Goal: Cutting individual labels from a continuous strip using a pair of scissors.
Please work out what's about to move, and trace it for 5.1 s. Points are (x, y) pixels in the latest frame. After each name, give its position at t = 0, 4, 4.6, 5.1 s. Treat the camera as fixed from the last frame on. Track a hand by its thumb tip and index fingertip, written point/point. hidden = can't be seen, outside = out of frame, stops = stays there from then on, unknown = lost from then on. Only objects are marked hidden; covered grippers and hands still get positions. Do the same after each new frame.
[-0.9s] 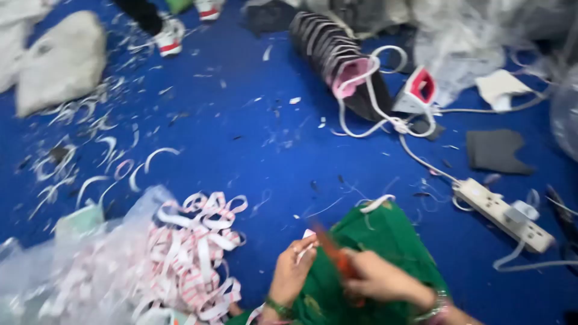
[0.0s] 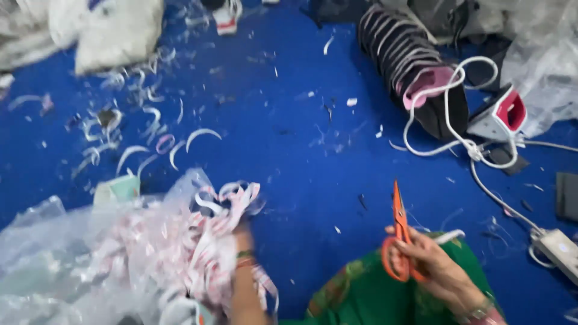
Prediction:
black scissors: hidden hidden (325, 216) (325, 232)
white label strip with red print: (221, 230) (306, 235) (288, 217) (287, 210)
left hand: (259, 223)/(255, 209) (302, 239)/(299, 240) (286, 219)/(288, 218) (287, 215)/(287, 215)

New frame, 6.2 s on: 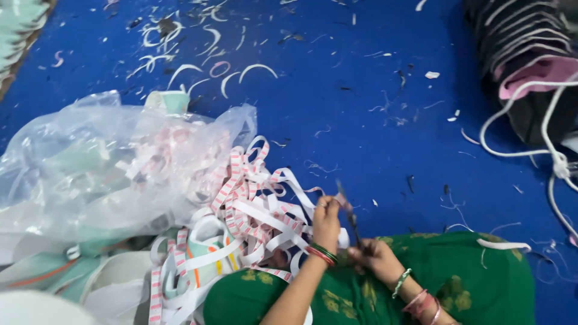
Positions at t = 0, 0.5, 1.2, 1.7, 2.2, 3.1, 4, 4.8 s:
black scissors: (350, 219) (361, 225) (362, 223) (402, 209) (360, 224) (383, 214) (391, 209) (360, 220)
white label strip with red print: (336, 200) (349, 185) (353, 192) (367, 226) (344, 191) (347, 194) (367, 227) (348, 192)
left hand: (333, 200)/(338, 202) (341, 183)/(343, 182) (350, 190)/(350, 190) (360, 221)/(362, 222) (337, 191)/(339, 190) (341, 200)/(343, 198) (357, 222)/(358, 224) (342, 191)/(347, 186)
right hand: (353, 249)/(351, 257) (363, 244)/(356, 258) (359, 242)/(360, 262) (379, 227)/(374, 233) (361, 236)/(353, 255) (379, 223)/(365, 239) (373, 229)/(367, 234) (358, 237)/(349, 252)

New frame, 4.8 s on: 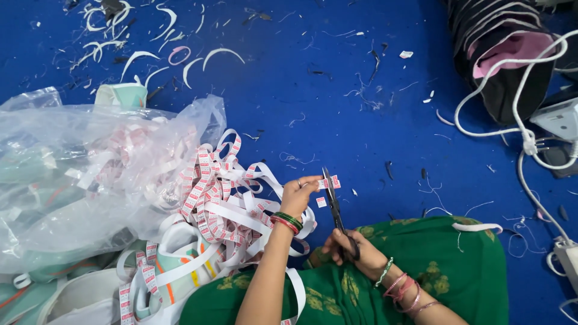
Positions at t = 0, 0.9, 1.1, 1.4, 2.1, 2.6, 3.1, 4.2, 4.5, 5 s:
black scissors: (336, 212) (333, 214) (334, 214) (346, 207) (335, 212) (369, 199) (335, 213) (335, 212) (341, 211) (347, 210)
white label strip with red print: (322, 183) (319, 181) (320, 184) (332, 211) (322, 183) (345, 220) (322, 184) (322, 184) (323, 190) (320, 180)
left hand: (316, 183)/(321, 178) (313, 182)/(315, 179) (315, 184)/(317, 181) (327, 201)/(329, 200) (315, 182)/(318, 180) (338, 213)/(340, 211) (316, 183)/(318, 182) (316, 183)/(319, 181) (319, 190)/(322, 189) (314, 185)/(318, 182)
right hand: (336, 230)/(328, 247) (336, 229)/(327, 250) (334, 233)/(329, 252) (341, 226)/(336, 237) (337, 231)/(328, 251) (353, 219)/(348, 223) (338, 230)/(329, 250) (338, 230)/(329, 248) (339, 231)/(335, 245) (353, 218)/(334, 238)

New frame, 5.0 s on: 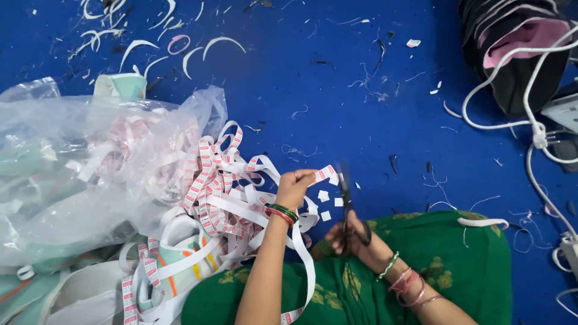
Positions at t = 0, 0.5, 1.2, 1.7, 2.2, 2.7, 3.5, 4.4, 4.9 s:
black scissors: (348, 204) (333, 206) (347, 202) (332, 207) (340, 204) (341, 204) (355, 194) (333, 205) (382, 182)
white label strip with red print: (322, 174) (319, 180) (321, 174) (318, 174) (326, 186) (319, 170) (341, 208) (319, 176) (336, 201)
left hand: (315, 178)/(319, 175) (314, 178)/(318, 176) (315, 177)/(318, 174) (309, 172)/(314, 169) (321, 184)/(327, 183) (311, 173)/(314, 173) (331, 197)/(334, 196) (314, 175)/(316, 175) (323, 202)/(323, 204)
right hand: (354, 213)/(335, 232) (334, 230)/(330, 248) (354, 214)/(334, 234) (336, 228)/(327, 244) (337, 225)/(334, 238) (348, 217)/(330, 235) (346, 218)/(340, 227) (334, 232)/(331, 248) (361, 201)/(354, 209)

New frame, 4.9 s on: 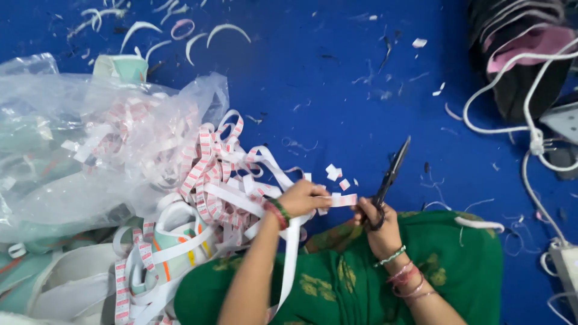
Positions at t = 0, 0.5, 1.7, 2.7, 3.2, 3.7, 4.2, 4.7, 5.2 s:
black scissors: (387, 183) (352, 190) (341, 196) (337, 200) (387, 185) (335, 203) (392, 188) (339, 206) (362, 191)
white label strip with red print: (340, 200) (248, 93) (327, 170) (325, 173) (336, 185) (323, 172) (348, 207) (323, 169) (344, 204)
left hand: (327, 201)/(326, 203) (236, 100)/(234, 102) (324, 172)/(325, 169) (318, 173)/(322, 171) (327, 188)/(330, 185) (316, 171)/(320, 169) (339, 207)/(337, 207) (317, 170)/(318, 167) (338, 196)/(339, 197)
right hand: (365, 202)/(357, 209) (349, 209)/(338, 223) (340, 223)/(336, 233) (339, 227)/(332, 242) (370, 203)/(357, 211) (338, 228)/(329, 244) (364, 208)/(360, 214) (347, 226)/(331, 239) (353, 213)/(345, 224)

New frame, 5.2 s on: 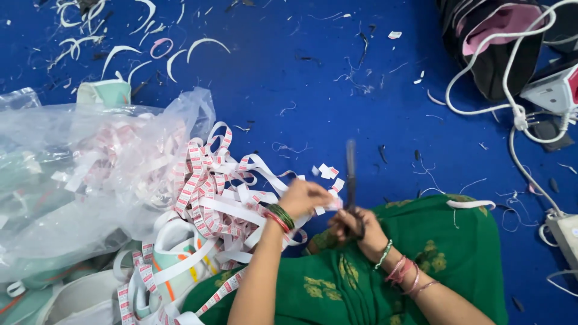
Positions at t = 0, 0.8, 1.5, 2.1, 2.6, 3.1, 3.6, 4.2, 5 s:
black scissors: (350, 188) (328, 200) (346, 194) (325, 207) (381, 176) (330, 202) (331, 199) (372, 182) (330, 199)
white label strip with red print: (333, 202) (312, 173) (311, 171) (310, 174) (336, 196) (310, 165) (316, 177) (322, 182) (314, 177)
left hand: (327, 195)/(328, 195) (305, 173)/(309, 171) (306, 173)/(308, 172) (304, 175)/(304, 173) (325, 197)/(325, 198) (301, 168)/(303, 165) (310, 175)/(314, 173) (317, 185)/(319, 180) (306, 175)/(312, 171)
right hand: (344, 211)/(337, 221) (334, 226)/(330, 245) (351, 210)/(336, 229) (331, 234)/(331, 251) (361, 200)/(354, 207) (339, 229)/(323, 239) (335, 228)/(326, 241) (363, 199)/(346, 212) (333, 229)/(329, 242)

